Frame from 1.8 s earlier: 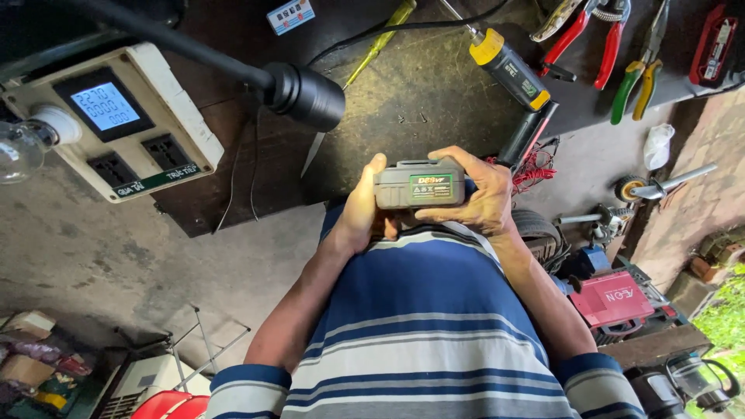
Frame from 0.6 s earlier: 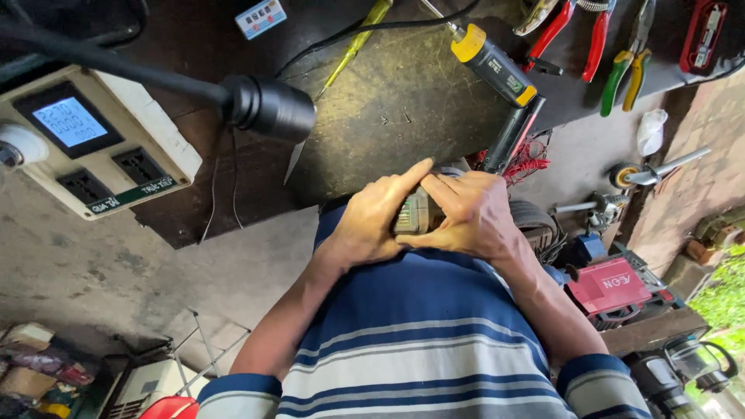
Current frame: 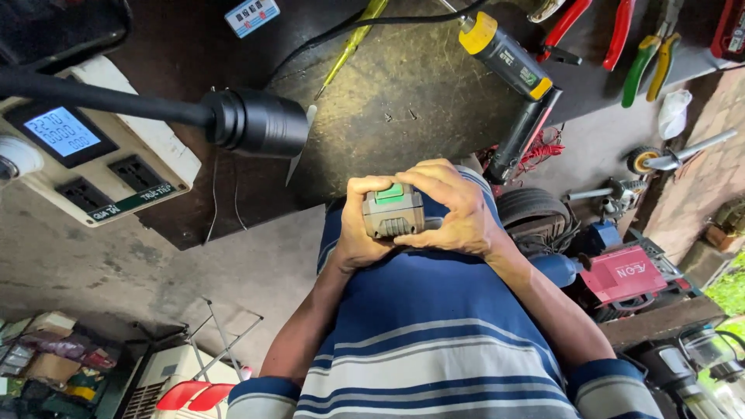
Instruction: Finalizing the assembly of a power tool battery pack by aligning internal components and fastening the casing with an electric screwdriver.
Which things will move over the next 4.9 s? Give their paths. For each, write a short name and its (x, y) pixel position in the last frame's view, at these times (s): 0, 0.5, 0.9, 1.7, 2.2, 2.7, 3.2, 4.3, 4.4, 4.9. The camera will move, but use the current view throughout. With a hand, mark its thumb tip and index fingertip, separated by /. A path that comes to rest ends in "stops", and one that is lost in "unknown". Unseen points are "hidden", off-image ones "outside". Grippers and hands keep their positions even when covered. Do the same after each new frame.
grey battery pack: (393, 212) (394, 209) (359, 193) (366, 179) (372, 180) (375, 180) (376, 183) (363, 169) stops
black and yellow electric screwdriver: (510, 61) (510, 61) (510, 61) (510, 61) (510, 61) (510, 61) (510, 61) (508, 230) (507, 230) (505, 245)
left hand: (412, 241)/(381, 188) (420, 236)/(393, 178) (393, 210)/(358, 161) (400, 193)/(362, 148) (405, 190)/(362, 146) (405, 193)/(362, 147) (413, 202)/(365, 151) (401, 181)/(347, 144) stops
right hand: (395, 240)/(398, 176) (393, 234)/(401, 179) (419, 133)/(427, 112) (387, 166)/(392, 171) (390, 172)/(395, 170) (411, 174)/(415, 158) (508, 106)/(578, 73) (557, 278)/(564, 239) (554, 278)/(561, 239) (544, 293)/(565, 257)

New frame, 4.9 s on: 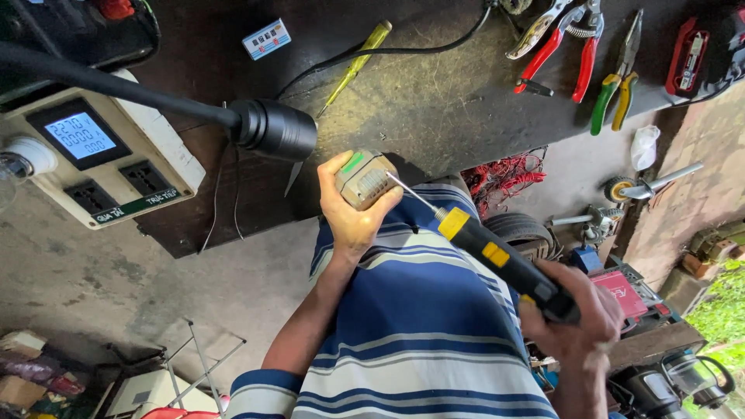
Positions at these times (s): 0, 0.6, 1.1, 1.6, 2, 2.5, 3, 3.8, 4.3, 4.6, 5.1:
grey battery pack: (365, 179) (371, 180) (377, 183) (378, 184) (379, 184) (374, 179) (375, 180) (385, 181) (390, 179) (385, 179) (383, 197)
black and yellow electric screwdriver: (491, 253) (487, 266) (474, 271) (471, 269) (469, 271) (476, 300) (454, 291) (455, 290) (462, 283) (463, 280) (481, 306)
left hand: (400, 192)/(351, 155) (404, 194)/(355, 155) (409, 197)/(365, 157) (407, 199)/(364, 158) (408, 200)/(368, 161) (401, 197)/(363, 156) (404, 199)/(364, 155) (411, 199)/(375, 158) (415, 199)/(381, 156) (412, 197)/(376, 155) (412, 207)/(365, 174)
right hand: (528, 299)/(546, 266) (517, 316)/(532, 278) (502, 317)/(519, 287) (501, 312)/(513, 284) (498, 311)/(512, 283) (505, 348)/(524, 310) (481, 335)/(499, 298) (477, 336)/(497, 294) (475, 336)/(497, 292) (482, 323)/(496, 285) (494, 364)/(521, 325)

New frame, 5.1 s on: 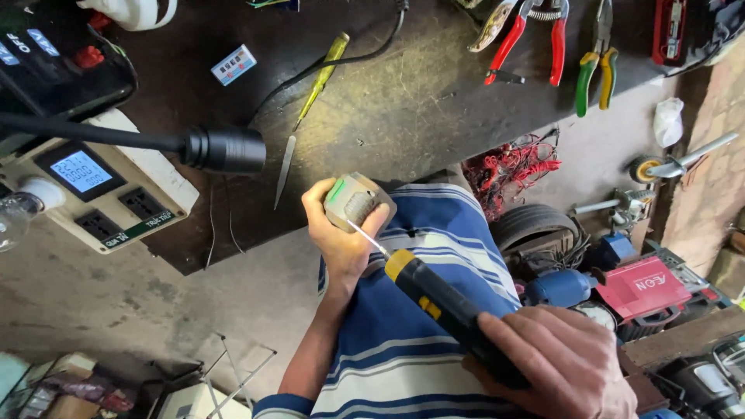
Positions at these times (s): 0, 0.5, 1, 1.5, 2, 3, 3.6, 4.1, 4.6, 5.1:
grey battery pack: (357, 203) (328, 199) (360, 214) (368, 207) (370, 204) (367, 204) (365, 203) (368, 203) (369, 202) (374, 197)
black and yellow electric screwdriver: (433, 300) (514, 238) (458, 259) (449, 276) (459, 277) (473, 268) (457, 278) (455, 279) (453, 275) (465, 279)
left hand: (387, 210)/(337, 182) (317, 210)/(295, 195) (376, 226)/(339, 207) (388, 225)/(351, 189) (394, 209)/(357, 191) (392, 208)/(353, 188) (387, 206)/(353, 186) (390, 207)/(353, 187) (389, 205)/(354, 186) (392, 203)/(365, 187)
right hand: (462, 358)/(483, 318) (541, 299)/(581, 258) (489, 308)/(508, 266) (484, 321)/(489, 281) (491, 317)/(499, 281) (504, 303)/(513, 266) (487, 319)/(498, 280) (486, 318)/(498, 282) (484, 313)/(494, 280) (490, 328)/(510, 287)

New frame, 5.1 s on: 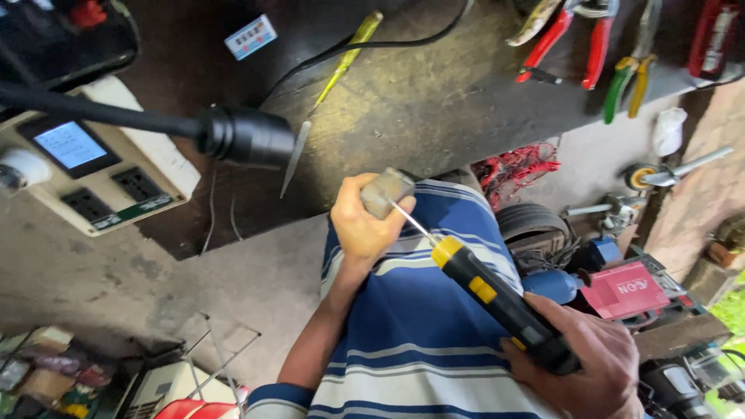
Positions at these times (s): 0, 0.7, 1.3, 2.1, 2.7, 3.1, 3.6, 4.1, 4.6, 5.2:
grey battery pack: (388, 193) (376, 187) (369, 191) (369, 191) (364, 191) (361, 191) (370, 192) stops
black and yellow electric screwdriver: (482, 287) (559, 235) (597, 240) (543, 231) (504, 241) (497, 240) (500, 240) (503, 244) (501, 245) (483, 251)
left hand: (407, 200)/(379, 182) (375, 182)/(338, 159) (469, 95)/(477, 97) (343, 164)/(339, 161) (370, 205)/(343, 150) (358, 202)/(335, 163) (312, 160)/(322, 149) (336, 173)/(308, 186) (349, 161)/(329, 169) (355, 197)/(346, 159)
right hand: (505, 340)/(531, 299) (576, 287)/(598, 255) (605, 289)/(616, 263) (569, 293)/(588, 251) (531, 305)/(553, 259) (522, 301)/(545, 258) (525, 303)/(549, 256) (528, 306)/(548, 260) (527, 309)/(546, 262) (509, 313)/(534, 262)

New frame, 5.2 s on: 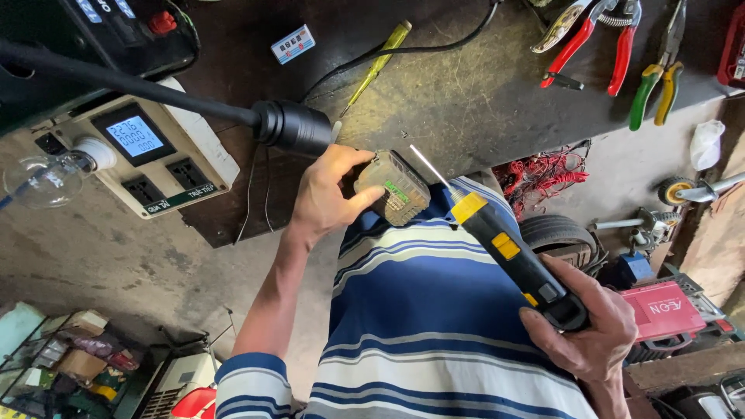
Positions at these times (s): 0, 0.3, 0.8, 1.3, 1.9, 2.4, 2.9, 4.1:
black and yellow electric screwdriver: (502, 247) (487, 249) (473, 258) (492, 274) (489, 287) (489, 292) (483, 288) (516, 130)
left hand: (380, 191)/(373, 155) (374, 179)/(375, 159) (408, 193)/(378, 150) (417, 190)/(391, 158) (423, 191)/(392, 159) (421, 194)/(391, 164) (418, 194)/(388, 166) (397, 217)/(356, 194)
right hand: (525, 308)/(553, 260) (509, 311)/(535, 261) (501, 315)/(518, 268) (513, 323)/(537, 290) (514, 332)/(538, 297) (517, 334)/(537, 300) (510, 332)/(529, 293) (564, 137)/(539, 157)

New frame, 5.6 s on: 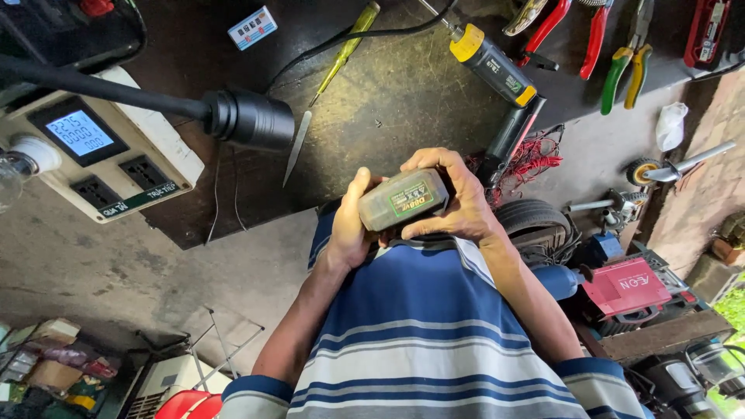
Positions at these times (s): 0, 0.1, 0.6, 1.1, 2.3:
grey battery pack: (404, 199) (404, 193) (410, 203) (402, 184) (451, 150)
left hand: (367, 172)/(396, 187) (358, 166)/(396, 171) (420, 233)/(393, 187) (377, 168)/(384, 171) (389, 124)/(391, 120)
right hand: (402, 237)/(421, 167) (403, 227)/(426, 157) (467, 178)/(418, 175) (416, 170)/(408, 141) (483, 143)/(487, 132)

